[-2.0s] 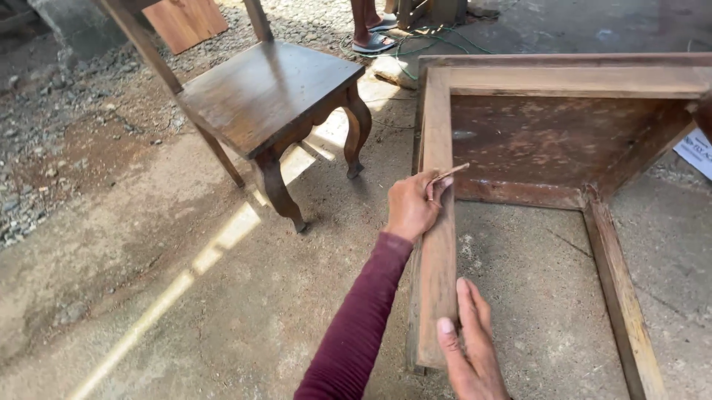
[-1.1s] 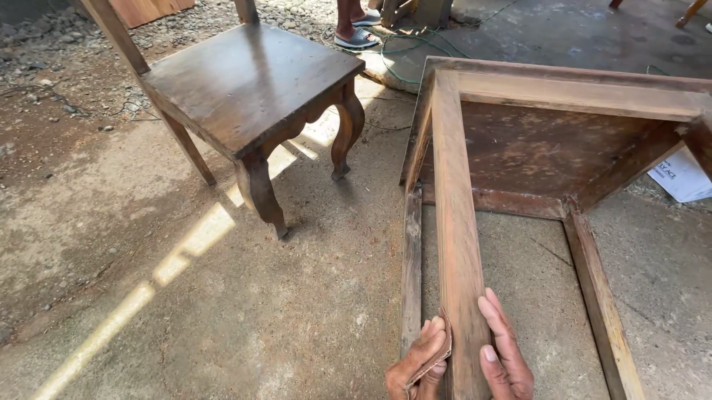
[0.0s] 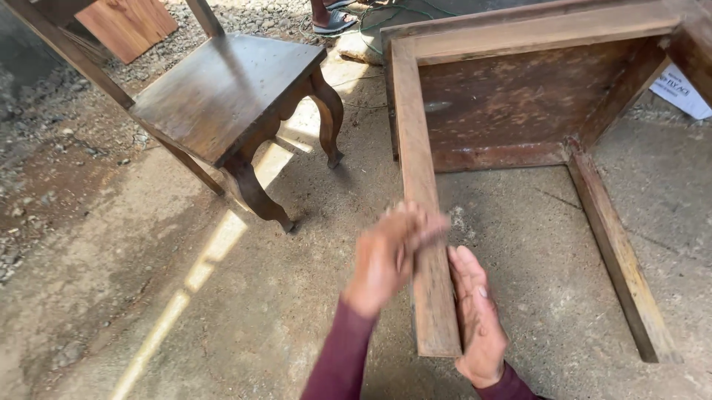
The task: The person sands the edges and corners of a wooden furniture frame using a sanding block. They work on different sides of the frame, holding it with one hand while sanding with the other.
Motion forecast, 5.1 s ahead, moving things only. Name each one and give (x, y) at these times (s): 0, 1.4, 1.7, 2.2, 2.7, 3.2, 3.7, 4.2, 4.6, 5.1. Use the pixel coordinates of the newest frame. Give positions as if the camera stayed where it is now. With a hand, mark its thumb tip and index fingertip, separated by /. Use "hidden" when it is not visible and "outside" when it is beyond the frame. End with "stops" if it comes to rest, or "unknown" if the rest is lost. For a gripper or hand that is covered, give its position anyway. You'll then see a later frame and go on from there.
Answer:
folded reddish sandpaper: (428, 231) (555, 290) (469, 346) (447, 190) (451, 215) (458, 274) (452, 259) (459, 287) (458, 281) (468, 341)
left hand: (410, 231)/(422, 214) (488, 287)/(490, 269) (413, 174)/(407, 163) (426, 169)/(414, 151) (418, 143)/(403, 126) (422, 138)/(406, 118) (425, 140)/(409, 119) (423, 138)/(409, 119) stops
right hand: (481, 288)/(461, 250) (582, 297)/(557, 248) (463, 337)/(461, 299) (463, 194)/(442, 182) (461, 216)/(441, 203) (466, 270)/(448, 252) (457, 251)/(439, 239) (471, 288)/(450, 274) (465, 285)/(446, 271) (483, 347)/(463, 323)

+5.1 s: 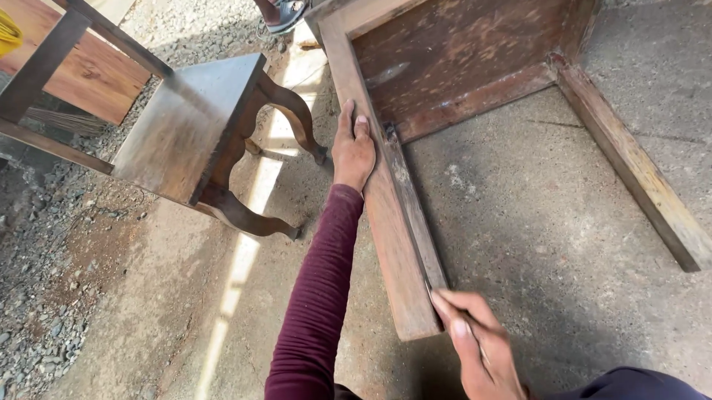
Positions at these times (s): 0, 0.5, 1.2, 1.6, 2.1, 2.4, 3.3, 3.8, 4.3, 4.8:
folded reddish sandpaper: (447, 309) (449, 318) (437, 276) (390, 139) (356, 45) (373, 95) (369, 78) (379, 110) (414, 188) (392, 144)
left hand: (361, 115)/(349, 99) (361, 118)/(351, 101) (360, 119)/(351, 100) (356, 127)/(342, 111) (358, 131)/(344, 114) (359, 134)/(343, 117) (358, 132)/(343, 113) (357, 128)/(341, 112) (359, 126)/(345, 110) (355, 121)/(340, 105)
right hand: (462, 312)/(441, 292) (460, 326)/(440, 300) (450, 283)/(428, 262) (399, 133)/(383, 131) (361, 36)/(356, 49) (377, 85)/(366, 89) (372, 75)/(365, 75) (386, 114)/(376, 107) (417, 194)/(401, 178) (395, 149)/(387, 137)

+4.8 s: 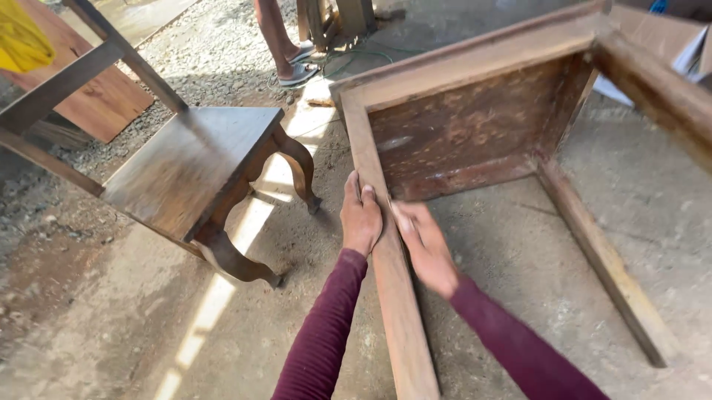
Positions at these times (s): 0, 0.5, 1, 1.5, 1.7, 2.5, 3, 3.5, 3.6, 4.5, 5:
folded reddish sandpaper: (400, 214) (399, 264) (394, 286) (397, 331) (394, 296) (401, 295) (419, 388) (397, 287) (421, 355) outside outside
left hand: (366, 187)/(353, 170) (365, 202)/(363, 195) (375, 262)/(373, 245) (378, 269)/(397, 254) (377, 268)/(395, 255) (370, 269)/(404, 262) (366, 271)/(403, 266) (370, 273)/(399, 263) (371, 271)/(404, 262) (298, 311)/(307, 285) outside
right hand: (404, 220)/(396, 207) (396, 279)/(390, 262) (392, 303)/(386, 282) (390, 343)/(384, 313) (387, 312)/(384, 287) (373, 330)/(372, 311) outside/(393, 391) (368, 319)/(366, 299) (395, 396)/(388, 361) outside outside

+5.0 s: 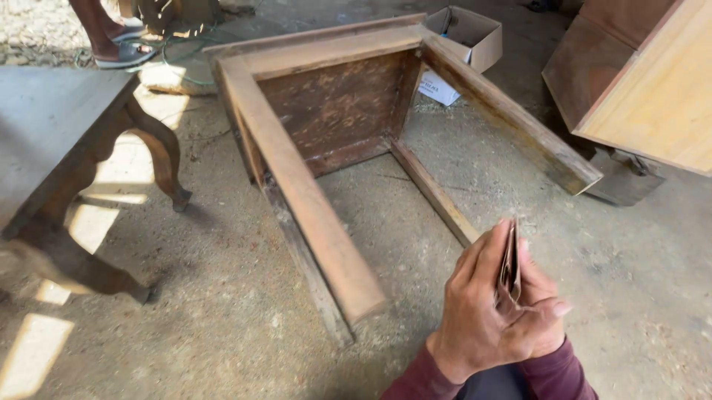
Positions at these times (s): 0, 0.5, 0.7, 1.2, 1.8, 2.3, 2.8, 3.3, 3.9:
folded reddish sandpaper: (511, 261) (540, 200) (597, 191) (580, 159) (585, 158) (580, 171) (520, 106) (494, 82) (495, 90)
left hand: (549, 305)/(491, 225) (538, 211)/(544, 183) (588, 199)/(601, 173) (587, 154)/(584, 150) (582, 163)/(594, 155) (575, 185)/(589, 163) (525, 117)/(530, 105) (507, 86)/(505, 84) (501, 94)/(512, 88)
right hand: (533, 246)/(499, 236) (620, 187)/(611, 186) (595, 158)/(564, 162) (576, 162)/(560, 165) (574, 166)/(553, 164) (567, 165)/(546, 167) (576, 164)/(552, 167) (575, 181)/(545, 182) (591, 168)/(562, 174)

